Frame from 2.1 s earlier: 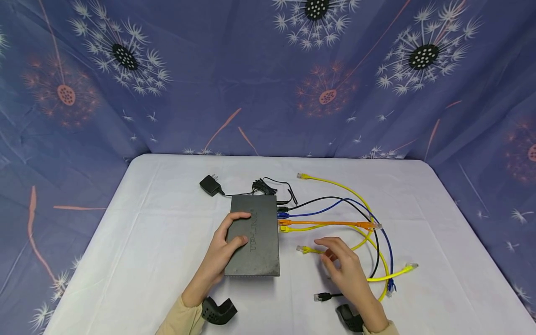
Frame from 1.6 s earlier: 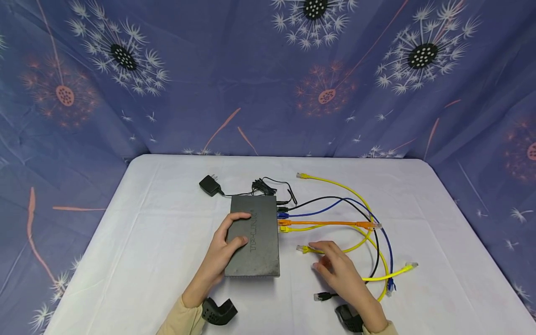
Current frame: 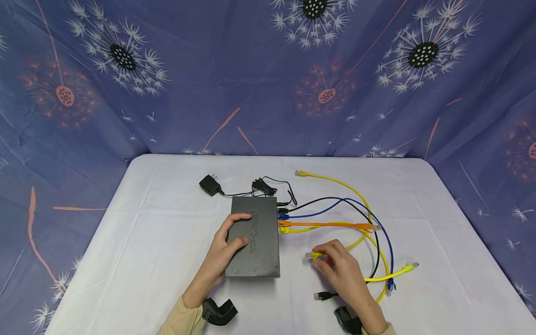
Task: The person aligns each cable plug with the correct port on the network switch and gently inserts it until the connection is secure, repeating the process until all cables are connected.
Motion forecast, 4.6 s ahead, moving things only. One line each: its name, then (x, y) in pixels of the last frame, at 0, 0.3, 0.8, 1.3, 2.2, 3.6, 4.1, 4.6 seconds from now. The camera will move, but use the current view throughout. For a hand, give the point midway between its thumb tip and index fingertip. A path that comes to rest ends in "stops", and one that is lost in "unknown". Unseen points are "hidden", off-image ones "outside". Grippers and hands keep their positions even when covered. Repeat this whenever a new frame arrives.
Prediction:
long yellow ethernet cable: (367, 205) (368, 205) (365, 205) (364, 205) (360, 204) (353, 206) stops
right hand: (319, 259) (323, 255) (325, 251) (326, 248) (318, 247) (302, 243) stops

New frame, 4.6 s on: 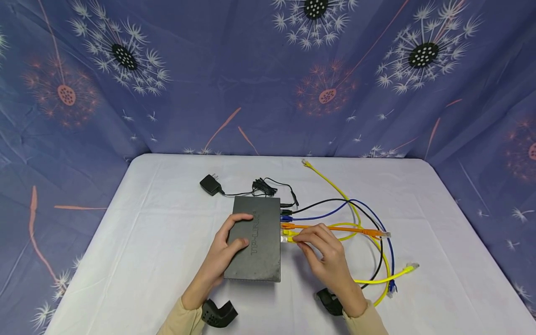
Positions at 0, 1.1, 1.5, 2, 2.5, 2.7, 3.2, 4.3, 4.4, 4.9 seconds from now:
right hand: (301, 243) (299, 245) (299, 244) (295, 242) (297, 245) (298, 245) (306, 246) (328, 253) (331, 255) (340, 260)

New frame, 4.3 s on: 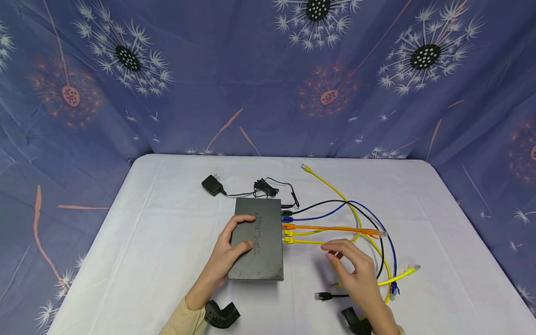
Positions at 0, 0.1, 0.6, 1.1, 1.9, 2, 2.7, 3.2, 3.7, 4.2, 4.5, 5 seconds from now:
short yellow ethernet cable: (380, 284) (380, 284) (380, 284) (380, 284) (380, 284) (380, 284) (365, 284) (383, 271) (364, 260) (359, 255) (356, 253) (349, 253)
right hand: (330, 253) (332, 255) (342, 260) (347, 267) (351, 274) (351, 275) (349, 283) (352, 279) (350, 265) (345, 258) (343, 256) (339, 253)

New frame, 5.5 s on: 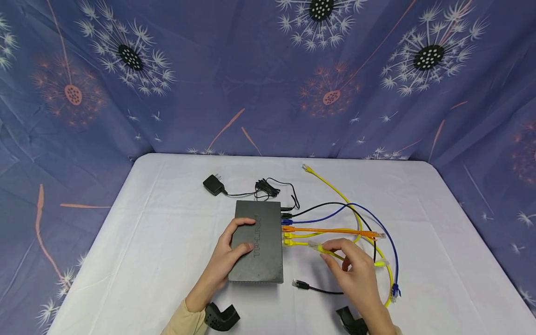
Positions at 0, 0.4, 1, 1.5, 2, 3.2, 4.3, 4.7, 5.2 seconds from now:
short yellow ethernet cable: (348, 260) (351, 254) (345, 247) (345, 253) (343, 253) (344, 252) (343, 248) (342, 246) (336, 244)
right hand: (328, 254) (320, 254) (308, 254) (303, 254) (302, 255) (301, 254) (302, 253) (302, 251) (291, 260)

